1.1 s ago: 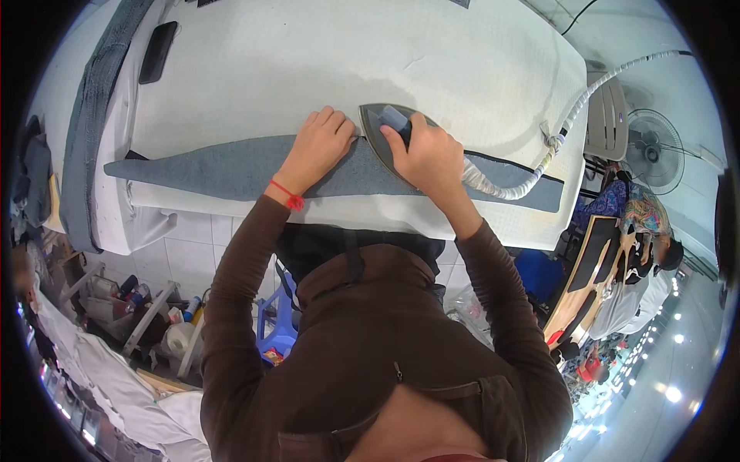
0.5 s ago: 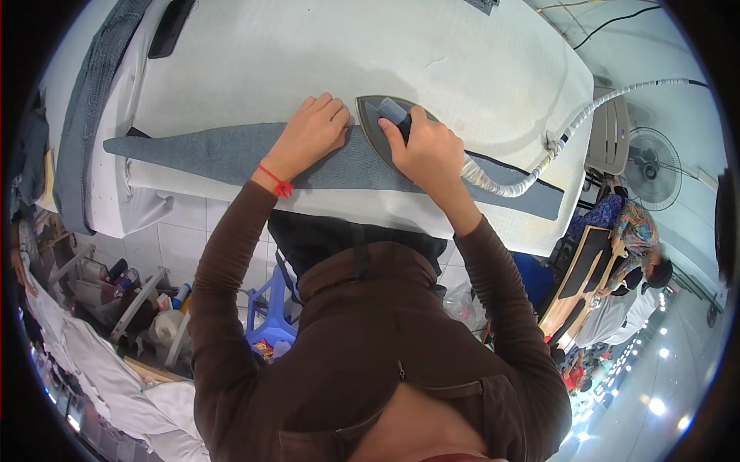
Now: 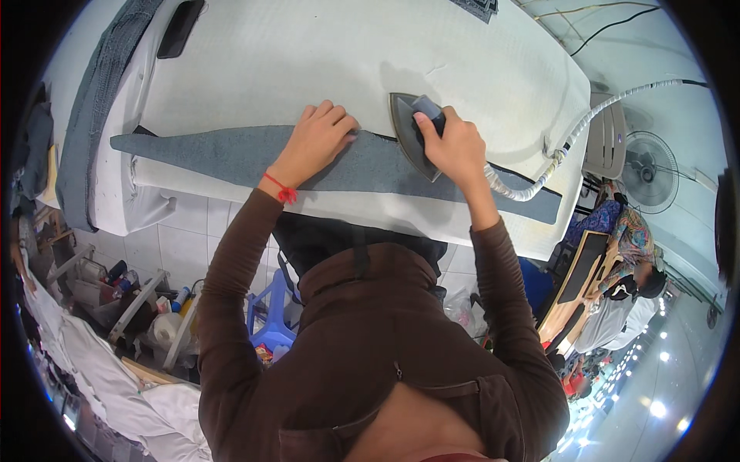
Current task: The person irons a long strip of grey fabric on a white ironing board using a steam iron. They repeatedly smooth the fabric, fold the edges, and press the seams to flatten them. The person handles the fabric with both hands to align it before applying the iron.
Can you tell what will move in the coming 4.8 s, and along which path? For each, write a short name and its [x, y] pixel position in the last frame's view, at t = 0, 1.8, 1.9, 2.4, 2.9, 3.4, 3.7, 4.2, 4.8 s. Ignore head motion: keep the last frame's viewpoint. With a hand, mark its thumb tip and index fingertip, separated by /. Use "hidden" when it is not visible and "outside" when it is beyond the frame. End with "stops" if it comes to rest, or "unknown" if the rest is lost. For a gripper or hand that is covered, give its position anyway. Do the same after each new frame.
steam iron: [417, 134] [429, 156] [425, 155] [410, 148] [396, 140] [389, 140] [381, 134] [372, 132] [349, 54]
left hand: [348, 138]/[352, 129] [359, 149]/[369, 141] [359, 150]/[369, 142] [359, 151]/[369, 142] [329, 137]/[331, 130] [319, 141]/[327, 131] [319, 142]/[326, 131] [308, 143]/[313, 134] [304, 143]/[308, 138]
right hand: [417, 117]/[439, 122] [434, 150]/[456, 151] [429, 150]/[452, 151] [406, 141]/[432, 145] [392, 138]/[420, 141] [381, 136]/[411, 140] [369, 130]/[401, 135] [358, 129]/[391, 132] [347, 27]/[377, 22]

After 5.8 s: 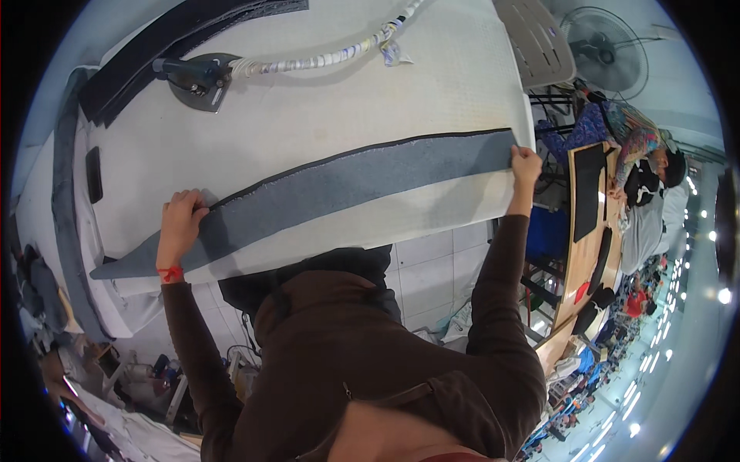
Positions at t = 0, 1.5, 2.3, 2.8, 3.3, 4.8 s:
steam iron: [201, 80] [201, 80] [201, 80] [201, 80] [215, 97] [288, 156]
long grey fabric strip: [301, 194] [267, 198] [257, 200] [260, 201] [261, 201] [273, 201]
left hand: [201, 212]/[197, 207] [138, 269]/[137, 274] [130, 251]/[123, 250] [203, 198]/[189, 188] [235, 185]/[228, 182] [236, 198]/[239, 188]
right hand: [511, 143]/[517, 147] [331, 184]/[328, 170] [331, 184]/[327, 167] [196, 90]/[198, 63] [186, 88]/[220, 72] [273, 157]/[307, 138]

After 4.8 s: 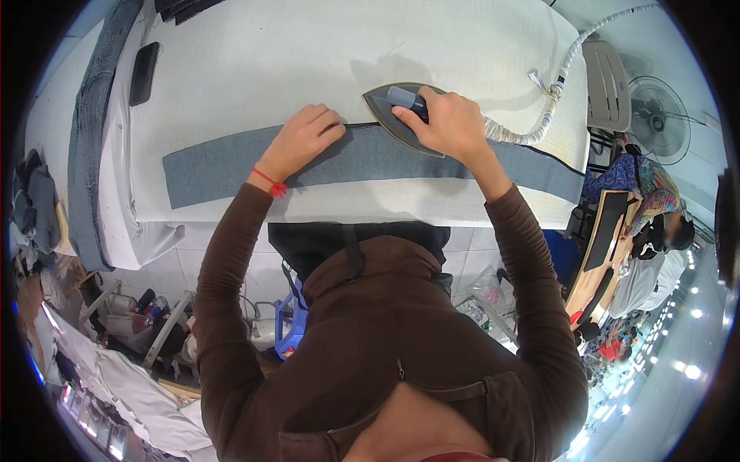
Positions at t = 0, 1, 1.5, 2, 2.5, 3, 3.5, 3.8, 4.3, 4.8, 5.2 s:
steam iron: [407, 115] [385, 118] [377, 121] [373, 124] [361, 124] [347, 122] [335, 124] [329, 124] [319, 125] [314, 127] [307, 128]
long grey fabric strip: [376, 154] [368, 155] [363, 157] [357, 156] [357, 159] [355, 159] [356, 157] [359, 156] [360, 155] [347, 158] [346, 159]
left hand: [330, 138]/[339, 129] [315, 139]/[327, 125] [296, 136]/[306, 123] [295, 133]/[294, 121] [284, 149]/[292, 135] [283, 147]/[293, 132] [267, 143]/[274, 127] [258, 139]/[262, 127] [254, 143]/[256, 130] [239, 146]/[239, 138] [235, 154]/[237, 147]
right hand: [395, 111]/[426, 106] [372, 119]/[406, 115] [364, 123]/[398, 118] [360, 125]/[395, 115] [346, 128]/[385, 121] [331, 128]/[371, 120] [319, 133]/[360, 124] [314, 135]/[352, 122] [300, 137]/[344, 126] [297, 136]/[337, 125] [290, 139]/[332, 125]

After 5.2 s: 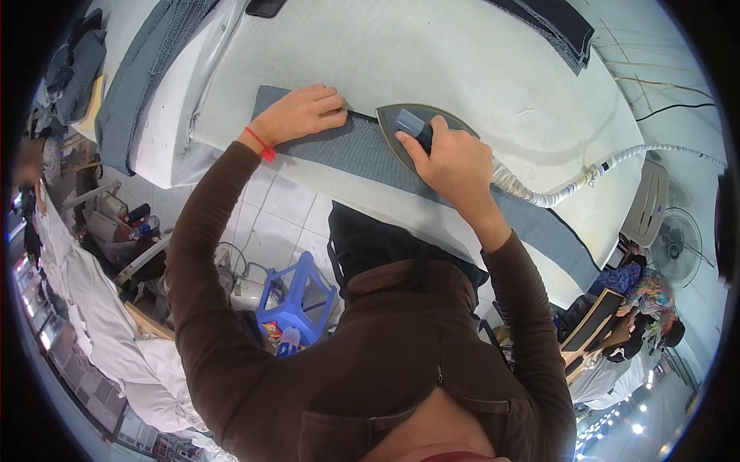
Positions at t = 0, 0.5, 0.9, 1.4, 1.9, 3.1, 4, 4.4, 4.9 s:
steam iron: [416, 134] [407, 128] [400, 129] [396, 126] [390, 125] [367, 113] [351, 109] [344, 109] [334, 105]
left hand: [328, 121]/[335, 115] [314, 119]/[330, 108] [309, 113]/[322, 100] [302, 104]/[302, 93] [286, 107]/[299, 95] [276, 105]/[285, 94] [265, 106]/[271, 92] [266, 109]/[272, 93] [265, 113]/[270, 100]
right hand: [399, 137]/[439, 143] [390, 131]/[427, 136] [382, 132]/[421, 133] [378, 130]/[417, 132] [369, 130]/[410, 131] [339, 114]/[382, 113] [321, 112]/[364, 107] [315, 109]/[358, 105] [303, 107]/[346, 101]

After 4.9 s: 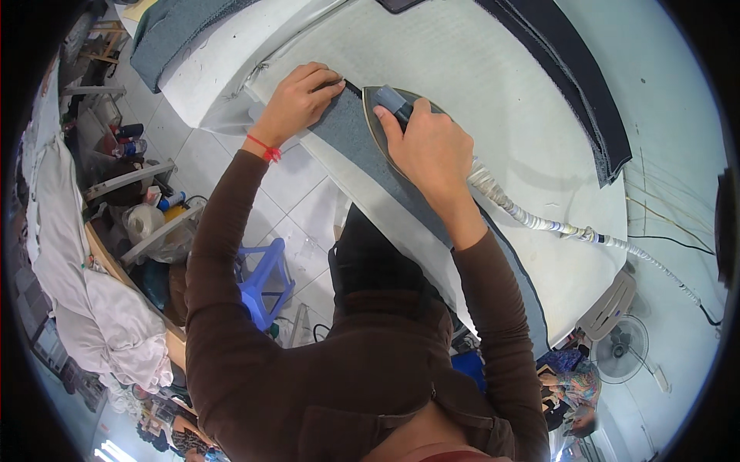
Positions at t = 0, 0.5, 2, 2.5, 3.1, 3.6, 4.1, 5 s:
steam iron: [399, 121] [385, 111] [514, 93] [545, 107] stops
long grey fabric strip: [437, 210] [438, 209] [438, 209] [447, 221] [456, 218] [439, 210] stops
left hand: [328, 96]/[341, 86] [320, 91]/[329, 82] [296, 74]/[312, 60] [319, 69]/[298, 66] [314, 29]/[299, 39] [278, 4]/[263, 6] [315, 50]/[310, 39] [451, 193]/[463, 191]
right hand: [381, 113]/[418, 127] [365, 101]/[405, 114] [511, 74]/[538, 75] [510, 366]/[508, 364] [504, 348]/[503, 344] [490, 353]/[488, 350] [518, 323]/[520, 324] [469, 207]/[473, 203]

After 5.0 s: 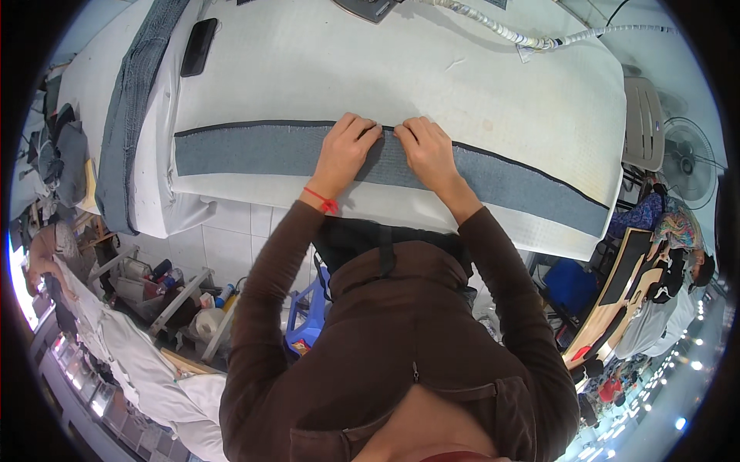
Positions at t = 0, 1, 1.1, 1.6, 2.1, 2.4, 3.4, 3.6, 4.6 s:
steam iron: [370, 7] [370, 7] [370, 7] [370, 7] [370, 7] [370, 7] [394, 45] [417, 61] [432, 139]
left hand: [372, 138]/[378, 129] [375, 125]/[376, 120] [375, 128]/[378, 121] [371, 143]/[381, 128] [381, 167]/[384, 133] [384, 176]/[381, 134] stops
right hand: [401, 136]/[399, 130] [393, 129]/[399, 125] [394, 130]/[399, 126] [399, 138]/[396, 131] [404, 174]/[394, 132] [403, 179]/[397, 134] [370, 24]/[397, 22] [405, 38]/[431, 44] [425, 139]/[457, 137]

